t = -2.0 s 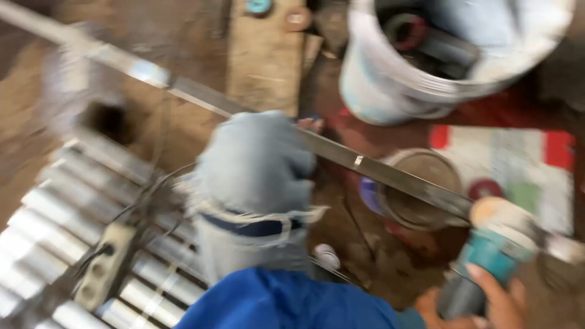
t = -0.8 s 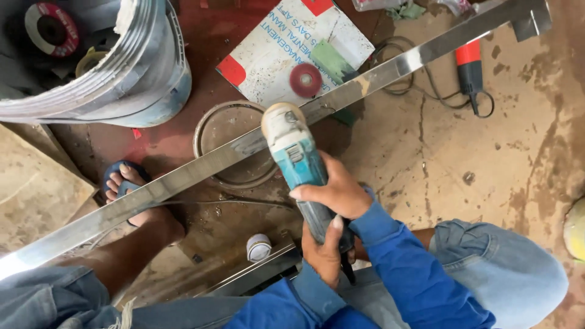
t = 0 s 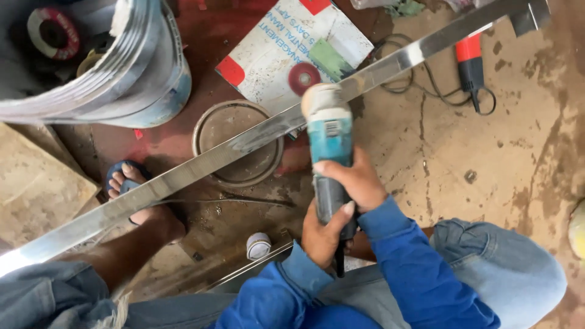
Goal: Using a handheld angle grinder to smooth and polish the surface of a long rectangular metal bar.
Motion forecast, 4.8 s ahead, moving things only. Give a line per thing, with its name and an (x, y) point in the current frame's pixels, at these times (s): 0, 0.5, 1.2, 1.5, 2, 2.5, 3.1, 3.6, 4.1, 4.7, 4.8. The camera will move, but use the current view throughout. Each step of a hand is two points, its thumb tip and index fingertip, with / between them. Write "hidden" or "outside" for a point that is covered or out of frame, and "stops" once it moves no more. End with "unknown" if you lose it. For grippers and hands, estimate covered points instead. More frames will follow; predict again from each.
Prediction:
teal and grey angle grinder: (331, 155) (320, 165) (335, 165) (318, 177) (329, 165) (320, 169) (308, 173) (319, 170) (313, 182) (302, 192) (288, 197)
left hand: (351, 205)/(342, 201) (348, 215)/(333, 199) (357, 214)/(344, 208) (350, 227)/(331, 215) (355, 218)/(337, 207) (347, 220)/(338, 213) (341, 221)/(329, 214) (346, 225)/(333, 211) (349, 232)/(336, 228) (342, 240)/(330, 231) (331, 241)/(317, 228)
right hand: (317, 165)/(320, 160) (306, 184)/(308, 166) (321, 178)/(324, 160) (307, 197)/(306, 184) (319, 174)/(316, 171) (309, 179)/(310, 173) (296, 194)/(297, 182) (310, 185)/(311, 172) (303, 200)/(303, 189) (292, 212)/(293, 196) (280, 219)/(280, 197)

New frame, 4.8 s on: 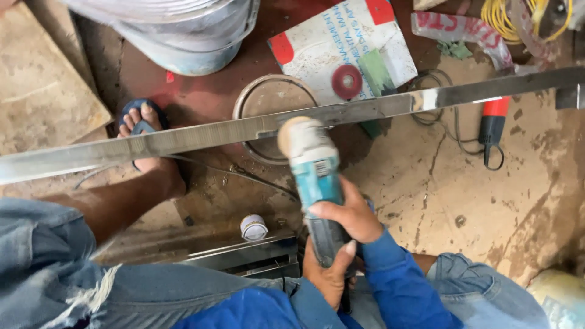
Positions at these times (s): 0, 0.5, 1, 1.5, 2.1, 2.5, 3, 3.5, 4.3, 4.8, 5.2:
teal and grey angle grinder: (319, 189) (315, 186) (335, 178) (343, 174) (345, 173) (335, 179) (350, 174) (383, 173) (355, 176) (346, 180) (349, 178)
left hand: (351, 243)/(332, 227) (341, 242)/(333, 239) (349, 235)/(340, 228) (364, 232)/(347, 219) (370, 233)/(347, 217) (365, 237)/(344, 223) (375, 235)/(355, 221) (393, 232)/(369, 217) (378, 234)/(356, 217) (369, 240)/(348, 220) (370, 241)/(351, 226)
right hand: (311, 207)/(311, 186) (309, 202)/(309, 181) (327, 187)/(329, 168) (337, 185)/(332, 169) (340, 183)/(336, 169) (332, 190)/(326, 174) (344, 187)/(340, 170) (373, 180)/(366, 175) (350, 184)/(345, 165) (342, 195)/(341, 172) (345, 195)/(343, 175)

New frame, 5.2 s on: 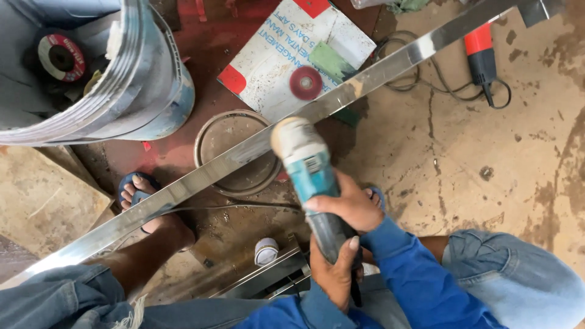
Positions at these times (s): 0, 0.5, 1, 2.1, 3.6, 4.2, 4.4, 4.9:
teal and grey angle grinder: (314, 184) (314, 185) (315, 181) (311, 184) (303, 190) (305, 190) (323, 179) (317, 185)
left hand: (354, 238)/(337, 227) (352, 240)/(337, 227) (353, 233)/(336, 220) (353, 236)/(335, 224) (347, 238)/(329, 226) (340, 242)/(322, 224) (348, 236)/(330, 215) (348, 241)/(327, 222)
right hand: (307, 204)/(305, 184) (307, 206)/(305, 187) (305, 197)/(308, 183) (305, 199)/(301, 183) (299, 205)/(291, 181) (300, 208)/(295, 185) (313, 194)/(314, 174) (311, 201)/(308, 177)

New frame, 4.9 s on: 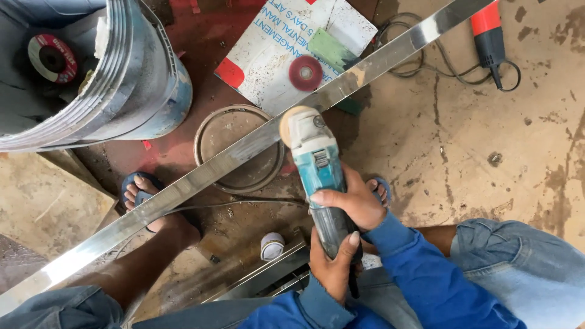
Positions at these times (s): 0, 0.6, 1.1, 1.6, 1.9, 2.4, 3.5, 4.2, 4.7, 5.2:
teal and grey angle grinder: (321, 178) (334, 169) (317, 175) (309, 178) (278, 193) (267, 196) (272, 211) (305, 188) (274, 206) (268, 209)
left hand: (354, 234)/(332, 215) (361, 227)/(344, 212) (349, 227)/(338, 212) (346, 228)/(336, 212) (326, 230)/(316, 218) (320, 231)/(306, 219) (332, 250)/(315, 241) (343, 244)/(326, 230) (329, 247)/(314, 239) (324, 244)/(309, 241)
right hand: (314, 196)/(311, 171) (324, 185)/(324, 173) (306, 200)/(302, 185) (298, 202)/(296, 189) (267, 221)/(265, 196) (257, 226)/(255, 203) (264, 246)/(256, 226) (292, 214)/(286, 199) (267, 237)/(259, 217) (259, 238)/(250, 221)

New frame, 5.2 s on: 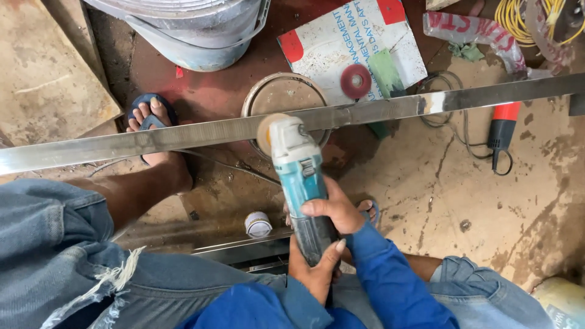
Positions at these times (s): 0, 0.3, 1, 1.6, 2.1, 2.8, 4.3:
teal and grey angle grinder: (303, 187) (347, 175) (356, 173) (348, 180) (322, 181) (337, 178) (336, 174)
left hand: (340, 240)/(319, 233) (359, 238)/(334, 221) (362, 235)/(339, 218) (357, 242)/(334, 222) (348, 243)/(324, 230) (355, 240)/(333, 225) (349, 236)/(327, 222)
right hand: (302, 210)/(288, 192) (339, 192)/(332, 173) (352, 185)/(342, 173) (340, 199)/(331, 181) (316, 207)/(311, 185) (335, 199)/(318, 185) (335, 193)/(315, 176)

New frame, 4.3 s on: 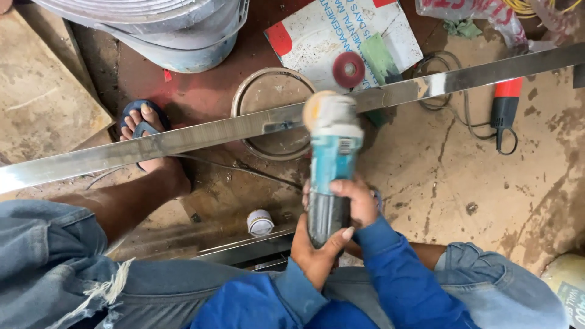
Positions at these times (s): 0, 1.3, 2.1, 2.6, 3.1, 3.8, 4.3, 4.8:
teal and grey angle grinder: (332, 167) (313, 175) (326, 171) (317, 174) (340, 167) (307, 177) (338, 162) (318, 161)
left hand: (349, 229)/(327, 216) (342, 234)/(322, 221) (350, 228)/(330, 218) (344, 230)/(326, 222) (355, 226)/(335, 216) (338, 234)/(318, 221) (347, 219)/(337, 209) (337, 219)/(325, 202)
right hand: (330, 187)/(311, 171) (314, 198)/(296, 186) (327, 189)/(306, 180) (320, 193)/(299, 183) (338, 183)/(321, 177) (307, 200)/(291, 187) (327, 181)/(319, 174) (305, 182)/(302, 174)

